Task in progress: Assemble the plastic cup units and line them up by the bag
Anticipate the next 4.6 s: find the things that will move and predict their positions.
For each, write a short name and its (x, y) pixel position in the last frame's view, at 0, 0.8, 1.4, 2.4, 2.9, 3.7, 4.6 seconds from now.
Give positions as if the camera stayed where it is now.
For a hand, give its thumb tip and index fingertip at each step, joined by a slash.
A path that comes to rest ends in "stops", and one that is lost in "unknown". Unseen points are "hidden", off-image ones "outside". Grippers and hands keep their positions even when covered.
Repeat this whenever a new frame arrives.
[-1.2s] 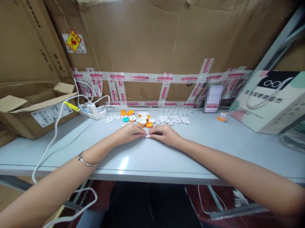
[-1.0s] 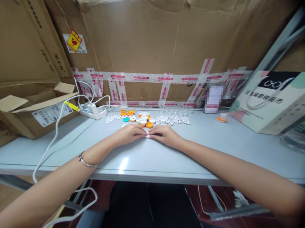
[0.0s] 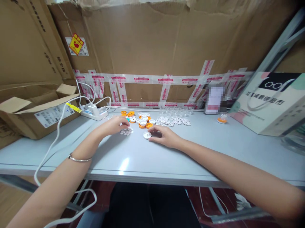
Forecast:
left hand: (128, 126)/(129, 127) (139, 131)/(140, 132) (146, 134)/(145, 135) (145, 137)/(143, 138) (136, 122)/(136, 124) (130, 131)/(130, 133) (136, 129)/(138, 130)
right hand: (149, 139)/(148, 133) (150, 139)/(147, 133) (149, 139)/(146, 134) (148, 140)/(146, 132) (148, 140)/(146, 133) (148, 140)/(143, 132) (150, 130)/(148, 126)

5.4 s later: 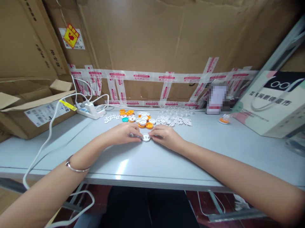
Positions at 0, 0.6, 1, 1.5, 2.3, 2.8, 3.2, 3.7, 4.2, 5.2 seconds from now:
orange plastic cup: (150, 126) (150, 126) (150, 126) (150, 126) (150, 125) (150, 128) (143, 129) (143, 131) (144, 133) (147, 135)
left hand: (140, 140)/(145, 139) (140, 141)/(145, 141) (140, 140)/(145, 140) (140, 123)/(142, 124) (149, 121)/(153, 122) (149, 126)/(147, 128) (142, 129)/(138, 129) (141, 133)/(144, 128) (143, 136)/(147, 134) (146, 139)/(150, 137)
right hand: (152, 136)/(148, 138) (151, 138)/(148, 139) (151, 138)/(148, 139) (154, 133)/(149, 133) (152, 125)/(153, 126) (152, 125)/(153, 128) (148, 142)/(149, 130) stops

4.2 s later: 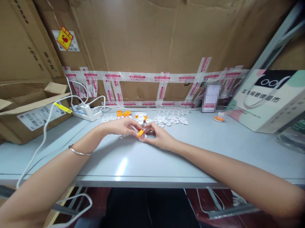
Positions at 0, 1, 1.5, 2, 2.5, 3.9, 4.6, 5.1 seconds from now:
white round plastic base: (142, 137) (143, 138) (143, 138) (143, 138) (144, 140) (152, 124) stops
orange plastic cup: (141, 133) (143, 135) (142, 135) (143, 136) (143, 136) (149, 124) stops
left hand: (139, 136)/(144, 134) (142, 139)/(146, 137) (143, 138)/(145, 139) (141, 138)/(146, 138) (143, 141)/(147, 137) (149, 127)/(152, 120) (150, 129)/(151, 120) (149, 129)/(154, 123)
right hand: (143, 141)/(144, 130) (144, 142)/(144, 130) (144, 141)/(146, 129) (144, 141)/(149, 129) (166, 114)/(167, 111) (153, 124)/(151, 123) stops

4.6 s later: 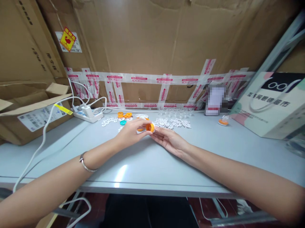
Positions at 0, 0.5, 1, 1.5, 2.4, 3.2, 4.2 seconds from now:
white round plastic base: (153, 128) (155, 129) (155, 128) (156, 129) (155, 131) (154, 133) (147, 147)
orange plastic cup: (150, 127) (152, 128) (152, 128) (152, 127) (153, 129) (152, 131) (146, 143)
left hand: (151, 133)/(153, 124) (151, 132)/(156, 126) (152, 131)/(155, 123) (152, 131)/(155, 123) (151, 131)/(155, 125) (150, 134)/(158, 128) (145, 148)/(149, 146)
right hand: (155, 128)/(153, 127) (157, 126)/(154, 126) (157, 125)/(153, 125) (157, 127)/(153, 125) (156, 129)/(152, 127) (156, 130)/(152, 129) (183, 123)/(181, 121)

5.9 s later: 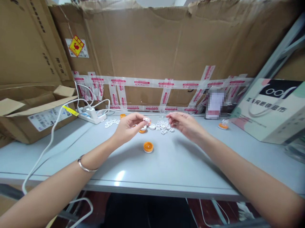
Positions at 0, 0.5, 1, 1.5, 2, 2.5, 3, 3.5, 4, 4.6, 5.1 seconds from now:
small white plastic figure: (146, 120) (146, 120) (152, 126) (157, 128) (156, 127) (156, 129) (154, 127) (152, 128) (148, 120) (151, 124) (153, 128)
small white plastic insert: hidden hidden hidden hidden hidden hidden hidden hidden (174, 129) (171, 132) (156, 129)
left hand: (148, 123)/(147, 122) (148, 122)/(147, 123) (152, 128)/(150, 127) (150, 131)/(157, 131) (151, 132)/(156, 132) (152, 133)/(154, 134) (155, 131)/(153, 135) (155, 133)/(155, 136) (149, 122)/(150, 127) (151, 127)/(152, 130) (151, 130)/(150, 130)
right hand: (168, 116)/(167, 120) (174, 132)/(172, 132) (162, 132)/(164, 129) (159, 132)/(163, 122) (158, 131)/(161, 121) (158, 130)/(162, 124) (157, 128)/(161, 122) (159, 125)/(160, 118) (172, 129)/(175, 129) (169, 133)/(170, 130) (158, 128)/(158, 125)

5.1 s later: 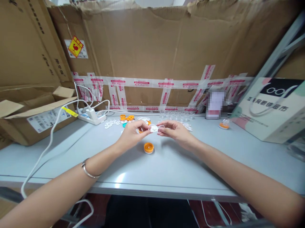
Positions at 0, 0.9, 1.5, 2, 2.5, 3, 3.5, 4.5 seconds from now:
white round plastic base: (149, 152) (149, 152) (149, 152) (149, 152) (149, 152) (149, 152) (149, 152) (151, 146)
small white plastic figure: (153, 129) (155, 132) (151, 130) (152, 131) (153, 131) (154, 131) (155, 131) (152, 138)
small white plastic insert: (157, 129) (156, 132) (153, 131) (153, 131) (154, 131) (155, 131) (156, 131) (153, 138)
left hand: (152, 131)/(150, 131) (151, 133)/(149, 136) (147, 132)/(146, 135) (148, 131)/(147, 135) (147, 132)/(146, 136) (151, 135)/(148, 135) (155, 134)/(152, 134) (154, 149)/(150, 143)
right hand: (159, 129)/(158, 125) (156, 130)/(157, 128) (155, 131)/(155, 128) (154, 133)/(154, 129) (154, 134)/(155, 130) (154, 134)/(155, 130) (154, 133)/(155, 130) (153, 139)/(151, 138)

